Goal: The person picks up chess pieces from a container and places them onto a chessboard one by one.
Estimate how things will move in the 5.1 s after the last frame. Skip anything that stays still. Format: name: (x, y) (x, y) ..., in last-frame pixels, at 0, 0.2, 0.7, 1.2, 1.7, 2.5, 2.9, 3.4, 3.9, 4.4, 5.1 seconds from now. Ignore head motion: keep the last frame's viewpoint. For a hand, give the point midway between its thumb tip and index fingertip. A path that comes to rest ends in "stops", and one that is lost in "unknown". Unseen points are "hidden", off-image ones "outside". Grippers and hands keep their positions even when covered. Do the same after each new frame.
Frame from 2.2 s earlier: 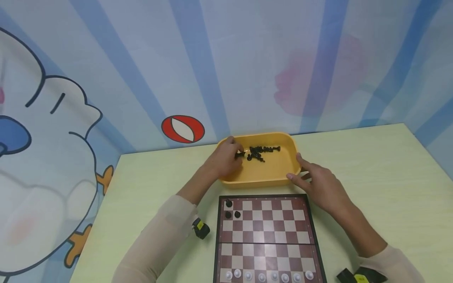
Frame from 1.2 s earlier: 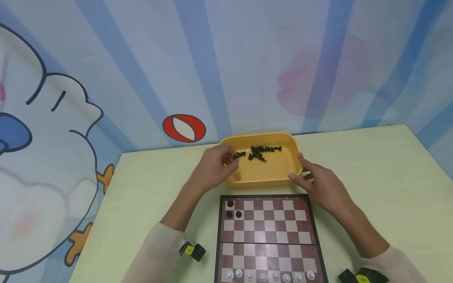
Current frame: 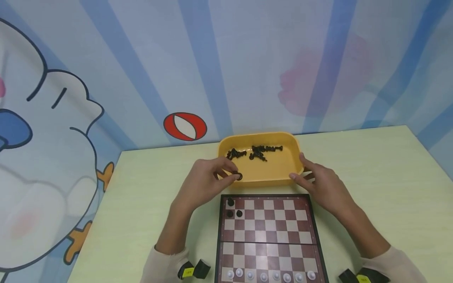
black chess bishop: (239, 176) (240, 179) (241, 192) (240, 202) stops
left hand: (237, 173) (238, 176) (239, 187) (240, 197) (240, 199) (239, 197) (239, 197) (239, 197) (237, 183) (224, 161) (229, 154)

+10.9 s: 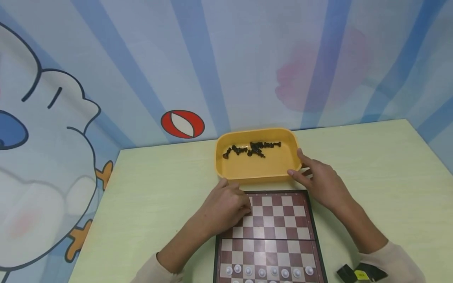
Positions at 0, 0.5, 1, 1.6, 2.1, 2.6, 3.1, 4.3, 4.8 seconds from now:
left hand: (247, 205) (247, 206) (247, 206) (248, 207) (246, 199) (242, 182) (235, 170) (230, 146) (230, 144)

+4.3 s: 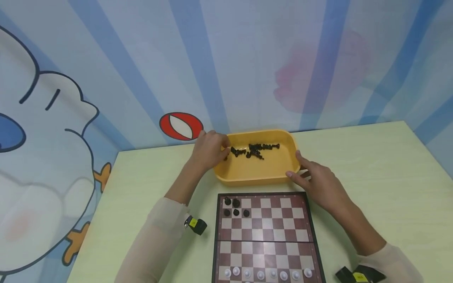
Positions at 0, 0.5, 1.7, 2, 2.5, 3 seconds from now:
left hand: (229, 148) (229, 146) (230, 148) (235, 146) (238, 146) (241, 150)

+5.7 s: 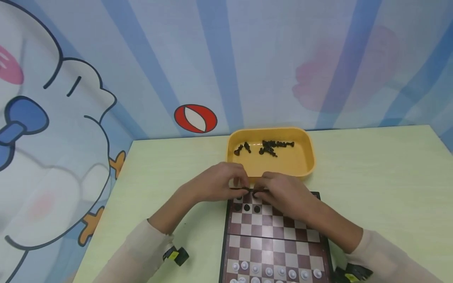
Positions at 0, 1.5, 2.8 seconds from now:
left hand: (244, 188) (248, 176) (248, 149)
right hand: (253, 190) (271, 174) (294, 158)

